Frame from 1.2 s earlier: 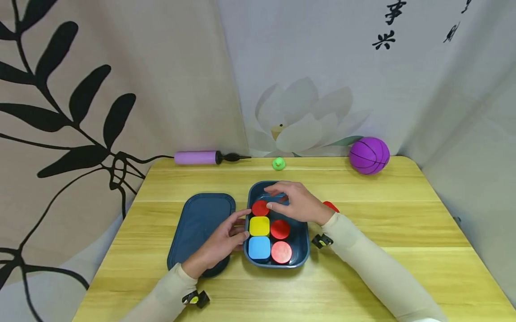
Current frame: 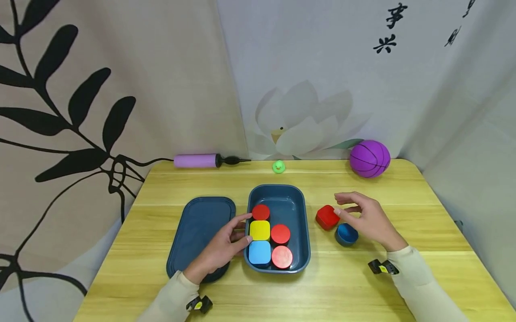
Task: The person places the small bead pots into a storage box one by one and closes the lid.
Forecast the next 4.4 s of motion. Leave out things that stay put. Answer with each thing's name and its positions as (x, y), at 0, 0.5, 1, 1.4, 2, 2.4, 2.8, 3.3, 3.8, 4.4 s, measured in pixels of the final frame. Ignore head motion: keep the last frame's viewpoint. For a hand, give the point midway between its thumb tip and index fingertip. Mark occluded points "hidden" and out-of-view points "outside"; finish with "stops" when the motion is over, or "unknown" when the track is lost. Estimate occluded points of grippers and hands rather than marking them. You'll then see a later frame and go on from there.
round blue bead pot: (347, 234) (345, 233) (346, 233) (350, 229) (341, 211) (320, 200) (298, 200) (283, 205) (279, 214) (278, 214)
right hand: (329, 203) (337, 222) (339, 232) (343, 227) (335, 209) (313, 198) (291, 198) (275, 205) (271, 214) (273, 207)

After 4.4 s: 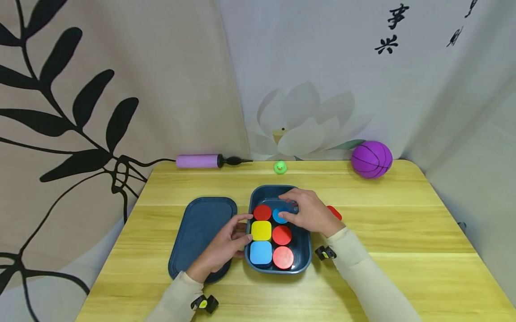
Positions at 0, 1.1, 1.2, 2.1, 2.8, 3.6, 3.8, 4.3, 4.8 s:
square red bead pot: (334, 214) (334, 214) (328, 217) (329, 217) (324, 203) (291, 193) (285, 194) (274, 195) (270, 197)
right hand: (274, 207) (315, 205) (317, 208) (323, 215) (317, 201) (286, 192) (280, 192) (269, 195) (267, 196)

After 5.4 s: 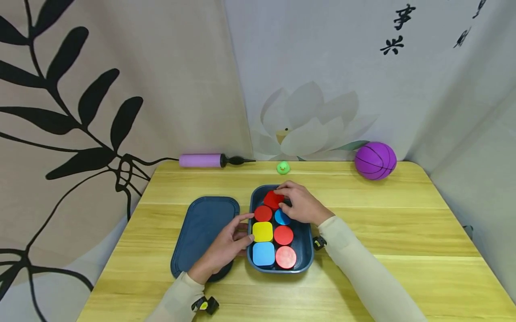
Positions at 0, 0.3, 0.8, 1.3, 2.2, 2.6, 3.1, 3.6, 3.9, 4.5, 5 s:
dark blue storage box lid: (205, 235) (205, 235) (205, 235) (205, 235) (205, 235) (205, 235) (204, 238) (194, 240) (184, 241) (201, 226) (236, 216)
left hand: (250, 225) (249, 225) (249, 223) (232, 220) (181, 228) (177, 231) (174, 230) (162, 239) (153, 241) (165, 229) (197, 219)
right hand: (271, 199) (271, 199) (275, 194) (247, 203) (211, 230) (207, 238) (216, 237) (214, 236) (209, 238) (233, 217) (267, 194)

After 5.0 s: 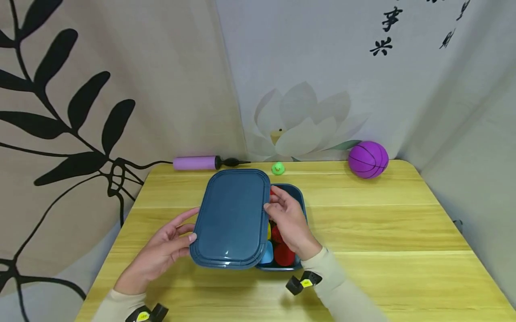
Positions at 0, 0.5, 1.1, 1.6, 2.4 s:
dark blue storage box lid: (232, 217) (259, 201) (272, 184) (280, 220) (280, 230)
left hand: (193, 221) (221, 217) (236, 197) (236, 198) (244, 208)
right hand: (263, 195) (288, 178) (309, 183) (306, 205) (298, 220)

